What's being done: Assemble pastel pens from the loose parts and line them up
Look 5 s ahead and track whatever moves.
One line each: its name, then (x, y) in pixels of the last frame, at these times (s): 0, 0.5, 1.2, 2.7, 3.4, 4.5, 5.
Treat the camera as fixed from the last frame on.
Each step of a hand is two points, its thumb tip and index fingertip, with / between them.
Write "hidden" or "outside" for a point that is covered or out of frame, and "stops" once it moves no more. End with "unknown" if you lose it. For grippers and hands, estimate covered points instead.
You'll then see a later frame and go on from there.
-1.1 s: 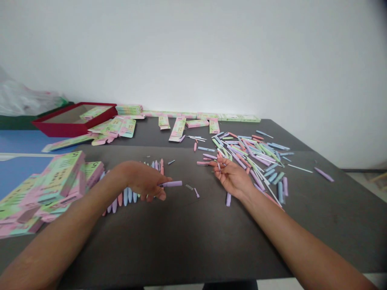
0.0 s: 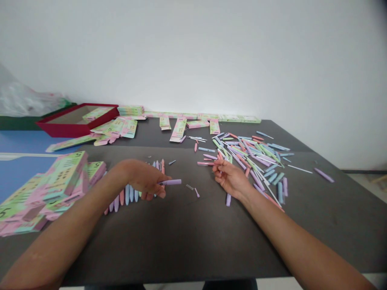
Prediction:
purple pen barrel: (171, 182) (171, 183) (172, 184) (178, 186) (181, 190) (182, 193) (188, 187)
small purple clicker insert: (219, 170) (219, 172) (217, 172) (193, 185) hidden hidden hidden
left hand: (164, 194)/(163, 196) (163, 195)/(163, 197) (162, 196)/(162, 198) (166, 200)/(176, 194) (170, 207)/(179, 192) (169, 211)/(179, 194) (181, 206)/(185, 192)
right hand: (218, 168)/(218, 164) (219, 162)/(216, 166) (219, 176)/(222, 170) (201, 185)/(196, 182) (193, 191)/(189, 188) (189, 201)/(187, 195) (194, 186)/(191, 186)

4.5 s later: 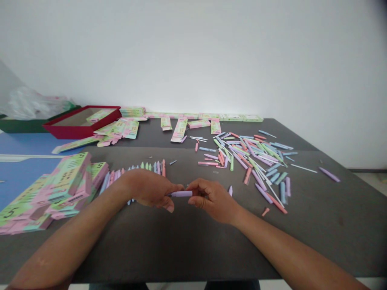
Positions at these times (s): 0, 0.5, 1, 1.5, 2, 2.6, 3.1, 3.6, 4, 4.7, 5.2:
purple pen barrel: (182, 193) (188, 187) (204, 175) (214, 173) (214, 172) (229, 155) (233, 150) (215, 158) (190, 174) (188, 182) (181, 183)
left hand: (169, 210)/(180, 194) (181, 206)/(186, 192) (182, 208)/(186, 182) (184, 216)/(189, 189) (183, 217)/(186, 193) (181, 223)/(188, 202) (178, 223)/(186, 205) (177, 214)/(184, 198) (182, 200)/(191, 174) (182, 200)/(192, 180) (175, 197)/(186, 173)
right hand: (189, 201)/(187, 195) (193, 186)/(191, 186) (212, 164)/(213, 168) (219, 158)/(217, 163) (221, 158)/(218, 161) (236, 150)/(238, 151) (235, 157)/(237, 157) (225, 162)/(222, 162) (205, 176)/(199, 175) (193, 187)/(188, 178) (242, 159)/(240, 160)

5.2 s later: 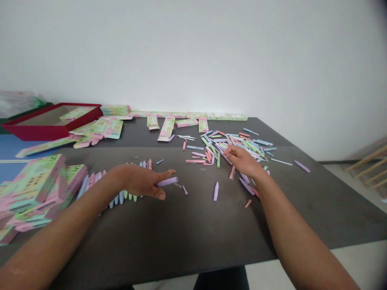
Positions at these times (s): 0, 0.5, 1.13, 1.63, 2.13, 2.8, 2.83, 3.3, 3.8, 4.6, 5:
purple pen barrel: (167, 182) (167, 186) (169, 192) (170, 195) (171, 196) (193, 170) (197, 169) (197, 171) (183, 183) (167, 182) (159, 173)
purple tapered pen front section: (216, 191) (216, 191) (208, 173) (217, 167) hidden hidden hidden hidden (223, 169) stops
left hand: (161, 196)/(173, 171) (159, 202)/(171, 177) (160, 208)/(171, 184) (162, 209)/(172, 187) (162, 211)/(172, 191) (166, 198)/(172, 174) (165, 197)/(171, 174) (166, 204)/(173, 179) (176, 204)/(185, 182) (164, 196)/(174, 169) (160, 189)/(168, 162)
right hand: (227, 156)/(226, 156) (208, 185)/(206, 181) (213, 178)/(208, 173) (222, 170)/(215, 164) (214, 162)/(213, 158) (199, 173)/(196, 172) (202, 171)/(199, 170) (204, 170)/(199, 167) (179, 186)/(179, 184) (192, 178)/(187, 177) (225, 155)/(224, 157)

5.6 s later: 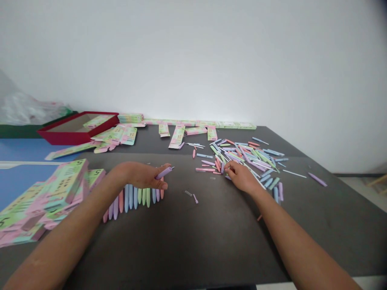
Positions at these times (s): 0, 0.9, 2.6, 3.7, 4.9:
purple pen barrel: (164, 172) (164, 177) (188, 195) (207, 177) (207, 177)
left hand: (167, 186)/(171, 165) (167, 190)/(173, 172) (186, 214)/(191, 188) (174, 214)/(180, 179) (180, 216)/(189, 186)
right hand: (227, 171)/(225, 171) (224, 172)/(221, 172) (195, 193)/(190, 192) (215, 151)/(217, 148) (190, 194)/(186, 192)

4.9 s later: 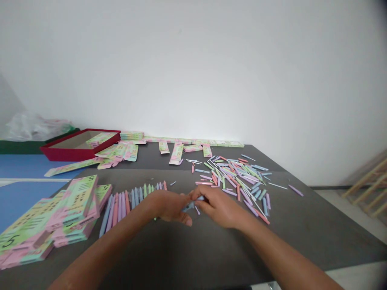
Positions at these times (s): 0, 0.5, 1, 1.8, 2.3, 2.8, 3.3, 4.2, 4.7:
blue pen barrel: (192, 204) (176, 202) (174, 201) (173, 202) (177, 205) (179, 210) (180, 213) (181, 215) (181, 216)
left hand: (189, 224)/(193, 198) (174, 214)/(184, 190) (172, 214)/(181, 188) (172, 216)/(184, 191) (176, 221)/(185, 196) (176, 224)/(183, 201) (177, 227)/(182, 205) (177, 230)/(182, 208) (176, 231)/(183, 208)
right hand: (198, 203)/(194, 201) (196, 162)/(194, 162) (195, 162)/(196, 162) (206, 192)/(205, 192) (202, 211)/(202, 212) (201, 211)/(203, 211) (199, 211)/(201, 211) (200, 214)/(201, 214) (204, 215)/(193, 202)

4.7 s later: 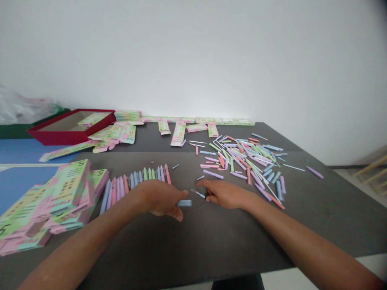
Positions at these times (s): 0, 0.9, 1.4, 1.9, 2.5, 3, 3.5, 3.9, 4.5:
blue pen barrel: (184, 203) (184, 206) (185, 207) (185, 209) (187, 211) (187, 212) (189, 216) stops
small blue pen plunger: (201, 195) (199, 194) (198, 194) (199, 194) (201, 187) (203, 181) (214, 184) hidden hidden
left hand: (179, 219)/(186, 194) (180, 222)/(186, 198) (180, 224)/(187, 199) (180, 226)/(187, 202) (181, 227)/(186, 206) (181, 228)/(185, 208) (182, 232)/(186, 215) unknown
right hand: (210, 200)/(197, 186) (207, 199)/(189, 187) (206, 199)/(189, 187) (206, 199)/(190, 191) (205, 195)/(195, 181) (206, 186)/(198, 180) (214, 189)/(212, 186) (237, 164)/(232, 163) (231, 166)/(229, 167)

